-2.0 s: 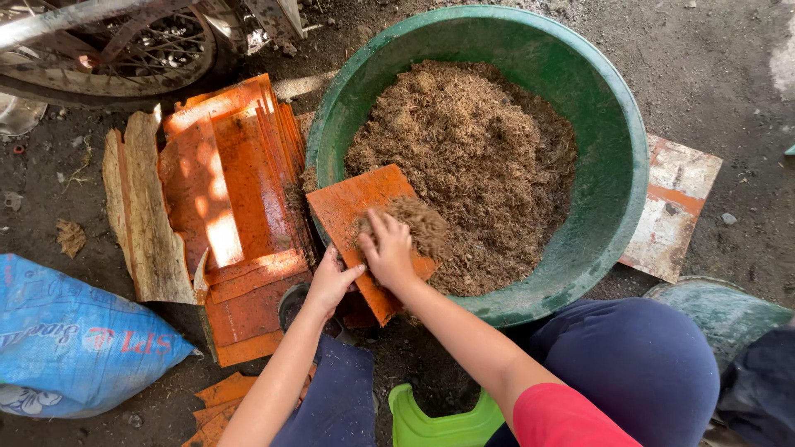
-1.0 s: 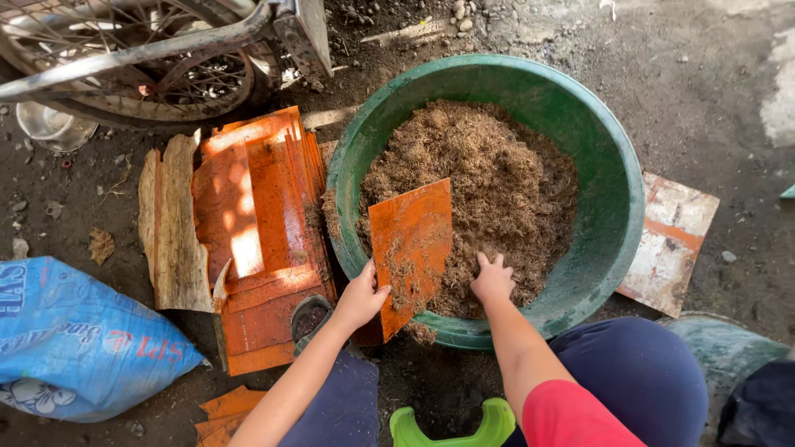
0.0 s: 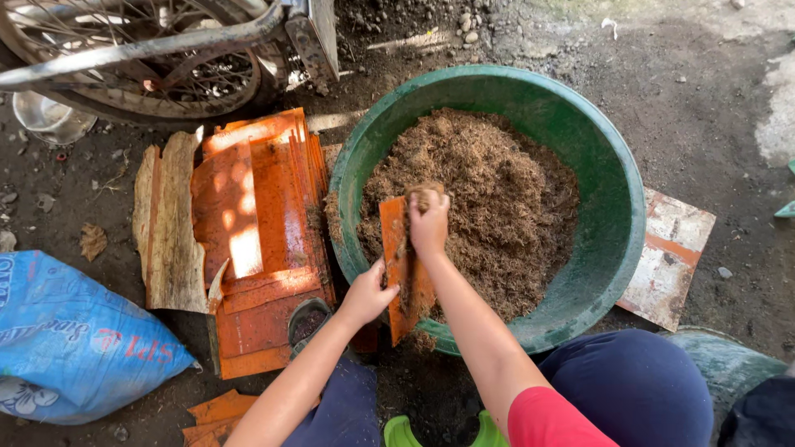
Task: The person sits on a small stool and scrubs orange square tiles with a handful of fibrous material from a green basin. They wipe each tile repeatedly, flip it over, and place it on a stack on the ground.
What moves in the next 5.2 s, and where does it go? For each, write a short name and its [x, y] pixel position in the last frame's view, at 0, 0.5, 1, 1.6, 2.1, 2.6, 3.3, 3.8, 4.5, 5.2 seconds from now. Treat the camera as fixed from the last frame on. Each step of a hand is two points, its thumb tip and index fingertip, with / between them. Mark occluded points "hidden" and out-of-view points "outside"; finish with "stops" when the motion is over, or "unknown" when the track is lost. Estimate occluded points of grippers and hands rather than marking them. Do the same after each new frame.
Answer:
orange square tile: [405, 267] [408, 264] [403, 249] [414, 264] [394, 258] [394, 250] [386, 260] [382, 266] [394, 258] [372, 232]
handful of brown fibre: [426, 196] [401, 192] [400, 238] [456, 231] [409, 209] [383, 253] [428, 260] [425, 229] [467, 261] [381, 283]
left hand: [398, 285]/[390, 253] [396, 283]/[377, 250] [393, 280]/[382, 243] [392, 310]/[379, 281] [381, 287]/[362, 253] [370, 271]/[370, 251] [369, 287]/[346, 263] [372, 298]/[349, 270] [381, 281]/[375, 281] [342, 258]/[335, 257]
right hand: [413, 195]/[418, 194] [387, 206]/[394, 197] [396, 248]/[401, 236] [454, 224]/[460, 223] [394, 211]/[402, 201] [385, 273]/[382, 256] [417, 263]/[423, 255] [419, 233]/[415, 223] [450, 279]/[459, 252] [388, 302]/[376, 291]

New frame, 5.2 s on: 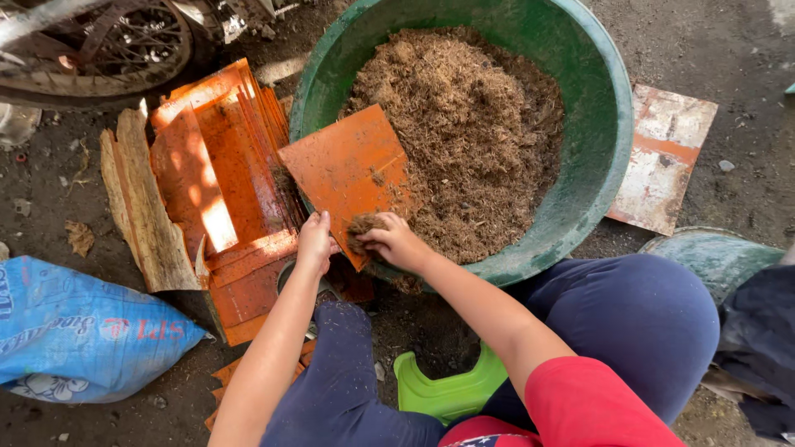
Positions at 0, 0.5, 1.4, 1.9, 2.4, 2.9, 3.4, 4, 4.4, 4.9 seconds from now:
orange square tile: [349, 180] [349, 179] [346, 190] [320, 197] [332, 182] [334, 139] [336, 170] [363, 177] stops
handful of brown fibre: [364, 231] [370, 245] [382, 198] [442, 200] [444, 178] [447, 146] [425, 95] [444, 71] [476, 95] [410, 105]
left hand: [323, 213]/[317, 212] [323, 210]/[318, 208] [352, 228]/[348, 218] [304, 240]/[302, 232] [299, 218]/[307, 214] [333, 209]/[325, 193] [299, 210]/[294, 197] [309, 229]/[306, 216] [305, 219]/[298, 204] [323, 214]/[320, 204]
right hand: [375, 248]/[361, 240] [382, 250]/[366, 253] [368, 212]/[369, 195] [425, 221]/[440, 191] [435, 192]/[443, 174] [433, 143]/[446, 133] [408, 106]/[413, 88] [428, 92]/[427, 87] [454, 115]/[460, 106] [391, 117]/[399, 84]

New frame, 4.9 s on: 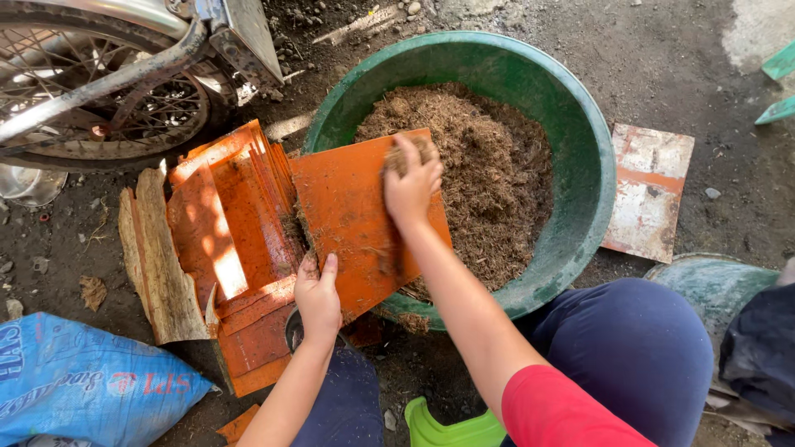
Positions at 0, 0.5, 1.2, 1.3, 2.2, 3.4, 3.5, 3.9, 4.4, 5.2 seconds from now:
orange square tile: [366, 223] [339, 186] [140, 238] [88, 342] outside outside stops
orange square tile: [206, 233] [206, 233] [206, 233] [206, 233] [206, 233] [208, 235] [217, 233] [255, 204] [349, 175] [376, 239]
handful of brown fibre: [407, 155] [460, 193] hidden hidden hidden hidden hidden hidden hidden hidden
left hand: [330, 259]/[327, 249] [305, 250]/[299, 239] [132, 304]/[129, 301] [95, 406]/[95, 405] outside [236, 257]/[236, 252] [242, 257]/[245, 254] [253, 259]/[241, 247] [307, 213]/[297, 203] [351, 287]/[351, 284]
right hand: [391, 166]/[397, 138] [444, 212]/[449, 190] [458, 198]/[455, 171] [458, 203]/[456, 177] [465, 214]/[463, 190] [443, 299]/[442, 291] [440, 298]/[440, 290] [429, 289]/[431, 281] [425, 291]/[429, 284] [440, 230]/[418, 185]

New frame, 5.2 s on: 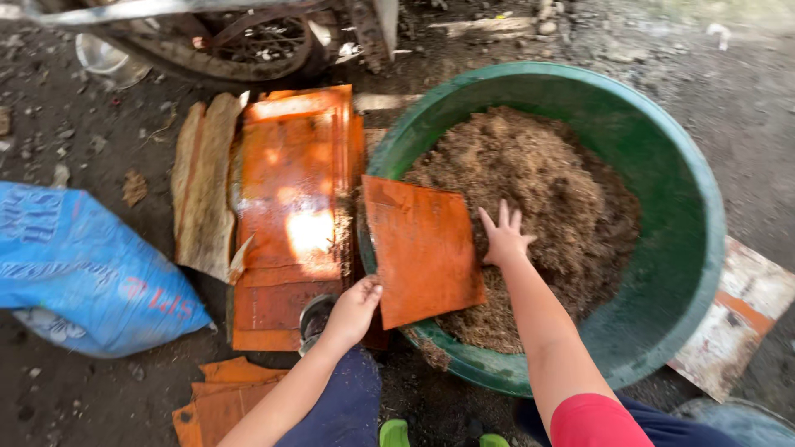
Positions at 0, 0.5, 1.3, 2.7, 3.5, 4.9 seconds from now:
orange square tile: [422, 251] [429, 261] [429, 264] [437, 262] [422, 262] [406, 243]
handful of brown fibre: hidden [487, 243] [473, 256] [403, 192] [438, 224] [428, 269]
left hand: [380, 289]/[379, 284] [403, 304]/[391, 265] [413, 315]/[401, 270] [407, 312]/[398, 262] [405, 313]/[387, 264] [378, 296]/[367, 266]
right hand: [485, 263]/[482, 210] [477, 256]/[500, 232] [456, 256]/[458, 251] [387, 202]/[390, 186] [423, 230]/[428, 221] [413, 277]/[412, 269]

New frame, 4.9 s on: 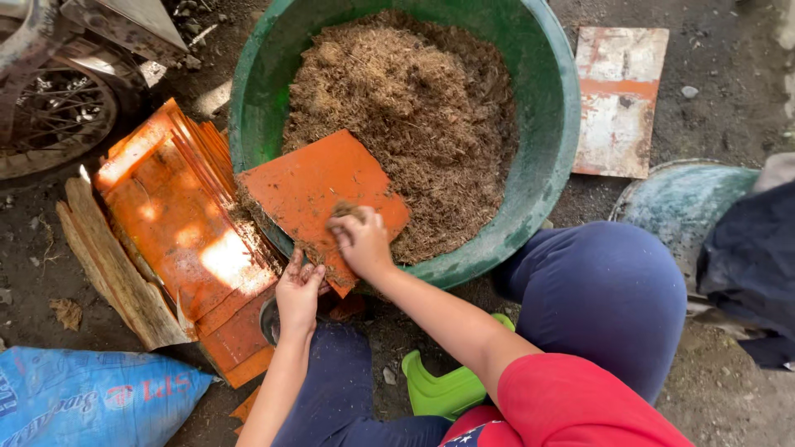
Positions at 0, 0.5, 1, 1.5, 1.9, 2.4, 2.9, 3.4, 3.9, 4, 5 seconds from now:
orange square tile: [323, 206] [323, 204] [333, 207] [333, 207] [331, 196] [329, 199] [328, 194] [336, 198] [371, 190] [372, 197] [395, 173]
handful of brown fibre: [347, 217] [335, 217] [279, 199] [325, 253] [365, 208] [369, 223] [333, 217] [406, 185] [356, 121] [386, 92] [477, 86]
left hand: [321, 267]/[299, 247] [313, 260]/[291, 239] [319, 276]/[297, 252] [313, 269]/[306, 254] [320, 252]/[304, 230] [318, 261]/[299, 241] [322, 255]/[302, 236] [340, 259]/[311, 234] [356, 263]/[340, 223] [354, 265]/[343, 224] [322, 247]/[320, 219]
right hand: [337, 232]/[333, 226] [331, 236]/[326, 227] [285, 219]/[280, 209] [337, 271]/[325, 262] [359, 226]/[357, 216] [360, 235]/[360, 231] [325, 237]/[324, 226] [393, 186]/[398, 183] [341, 137]/[343, 130] [363, 96]/[366, 95] [481, 72]/[474, 78]

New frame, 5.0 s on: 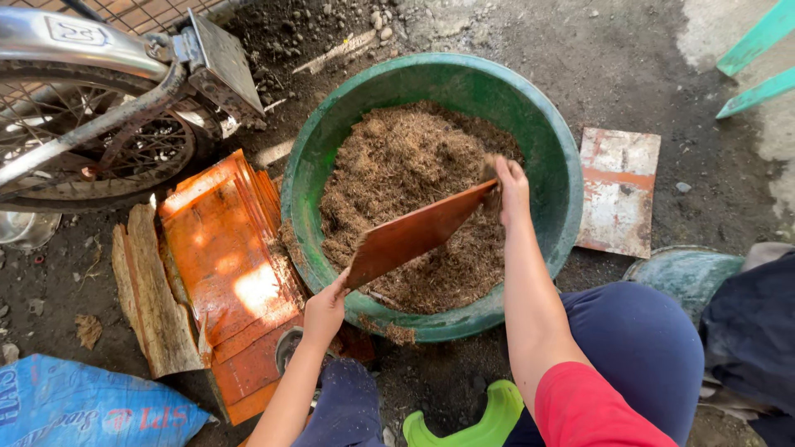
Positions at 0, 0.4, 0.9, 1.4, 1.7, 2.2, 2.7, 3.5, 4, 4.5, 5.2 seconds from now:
orange square tile: [419, 233] [404, 191] [421, 203] [403, 215] [411, 213] [385, 225] [386, 227] [381, 217] [385, 220] [366, 234] [387, 251]
handful of brown fibre: [496, 169] [449, 89] [388, 155] [407, 149] [369, 167] [451, 142] [444, 143] [425, 142] [427, 171] [435, 191] [446, 247]
left hand: [343, 294]/[346, 267] [363, 257]/[344, 233] [381, 198]/[371, 169] [364, 202]/[362, 192] [365, 205]/[357, 197] [335, 220]/[326, 217] [329, 228]/[322, 222] [318, 253]/[311, 256] [336, 226]/[323, 200] [302, 243]/[302, 233] [339, 229]/[345, 233]
right hand: [500, 158]/[494, 162] [441, 119]/[445, 94] [386, 184]/[384, 157] [385, 151]/[394, 149] [349, 176]/[357, 175] [432, 141]/[434, 151] [428, 141]/[428, 153] [406, 137]/[409, 151] [412, 168]/[410, 178] [421, 186]/[421, 193] [432, 236]/[434, 243]

